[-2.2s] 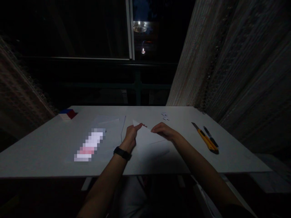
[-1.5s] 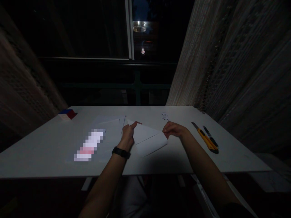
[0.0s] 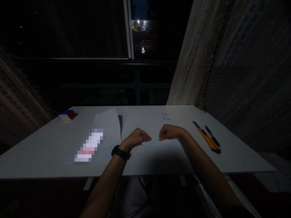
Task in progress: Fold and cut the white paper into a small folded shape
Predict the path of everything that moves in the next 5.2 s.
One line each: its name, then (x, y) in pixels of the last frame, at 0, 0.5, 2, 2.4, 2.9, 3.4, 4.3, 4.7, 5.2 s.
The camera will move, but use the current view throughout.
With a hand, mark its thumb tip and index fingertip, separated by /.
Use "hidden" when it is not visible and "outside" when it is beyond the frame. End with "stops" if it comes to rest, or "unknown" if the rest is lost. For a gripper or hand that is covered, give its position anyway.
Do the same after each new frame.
folded white paper: (159, 149) (159, 153) (162, 149) (162, 148) (160, 147) (160, 145) (161, 138) (161, 137) (160, 147)
left hand: (152, 140)/(151, 141) (153, 146)/(152, 148) (152, 142)/(146, 145) (151, 139)/(148, 142) (148, 138)/(144, 142) unknown
right hand: (160, 141)/(160, 140) (156, 147)/(155, 146) (158, 142)/(158, 141) (155, 139)/(154, 139) (169, 137)/(168, 137) (173, 133)/(172, 134) (164, 128)/(166, 128) (168, 127)/(169, 127) (159, 138)/(158, 138)

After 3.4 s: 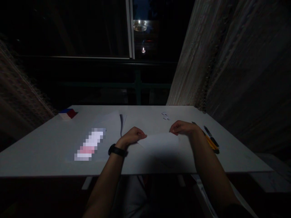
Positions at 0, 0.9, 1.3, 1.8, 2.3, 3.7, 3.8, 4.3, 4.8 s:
folded white paper: (160, 145) (162, 138) (161, 137) (160, 146) (159, 148) (149, 128) (145, 127) (152, 126) (156, 131)
right hand: (173, 133)/(172, 134) (164, 128)/(166, 128) (168, 127)/(169, 127) (159, 138)/(158, 138) (154, 138)/(155, 139) (160, 118)/(156, 120) (156, 121)/(154, 121) (156, 128)/(155, 124) (160, 130)/(156, 126)

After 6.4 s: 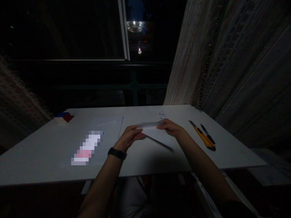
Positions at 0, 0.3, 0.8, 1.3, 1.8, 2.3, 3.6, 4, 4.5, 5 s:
folded white paper: (154, 133) (153, 133) (153, 133) (152, 132) (152, 130) (146, 129) (149, 126) (150, 127) stops
left hand: (143, 131)/(142, 128) (144, 131)/(143, 129) (145, 133)/(144, 130) (144, 131)/(144, 128) (142, 130)/(142, 127) (140, 124)/(142, 125) (146, 129)/(147, 127) (143, 128)/(145, 126) stops
right hand: (158, 130)/(155, 126) (158, 130)/(154, 126) (157, 133)/(151, 128) (157, 130)/(152, 127) (159, 130)/(154, 126) (151, 126)/(148, 122) (148, 126)/(147, 124) (153, 125)/(151, 122) (153, 124)/(151, 122) (154, 125)/(154, 123)

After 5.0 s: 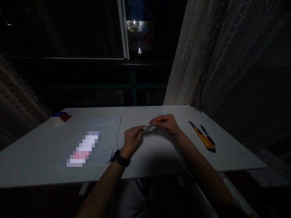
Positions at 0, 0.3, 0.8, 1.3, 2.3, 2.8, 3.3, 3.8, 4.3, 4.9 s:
folded white paper: (151, 128) (151, 128) (150, 127) (153, 140) (147, 139) (150, 143) (149, 139) (148, 141) (147, 140) (145, 139)
left hand: (142, 130)/(146, 127) (143, 130)/(147, 127) (143, 131)/(147, 127) (153, 134)/(147, 139) (146, 127)/(146, 134) (146, 129)/(142, 136) (143, 128)/(139, 132) (144, 131)/(142, 134) (143, 129)/(143, 133) (141, 128)/(141, 132)
right hand: (153, 125)/(153, 123) (154, 125)/(155, 124) (153, 125)/(152, 123) (152, 118)/(154, 124) (149, 123)/(150, 128) (146, 129)/(148, 131) (146, 130)/(148, 132) (148, 135)/(149, 136) (145, 133)/(146, 134) (145, 130)/(145, 133)

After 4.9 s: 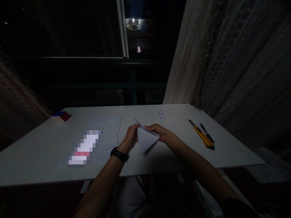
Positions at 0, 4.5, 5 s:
folded white paper: (145, 137) (138, 132) (138, 133)

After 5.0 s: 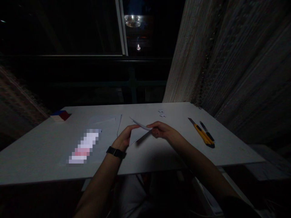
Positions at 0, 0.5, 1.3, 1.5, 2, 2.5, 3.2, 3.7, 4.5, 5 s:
folded white paper: (138, 131) (138, 132) (138, 132) (137, 132) (138, 133) (138, 132) (144, 136) (144, 132) (147, 131) (145, 132)
right hand: (147, 128)/(150, 129) (147, 128)/(147, 131) (146, 130)/(149, 133) (147, 134)/(150, 135) (148, 141)/(152, 139) (146, 136)/(148, 137) (146, 125)/(148, 126) (148, 121)/(150, 122) (150, 115)/(152, 122) (148, 117)/(151, 124)

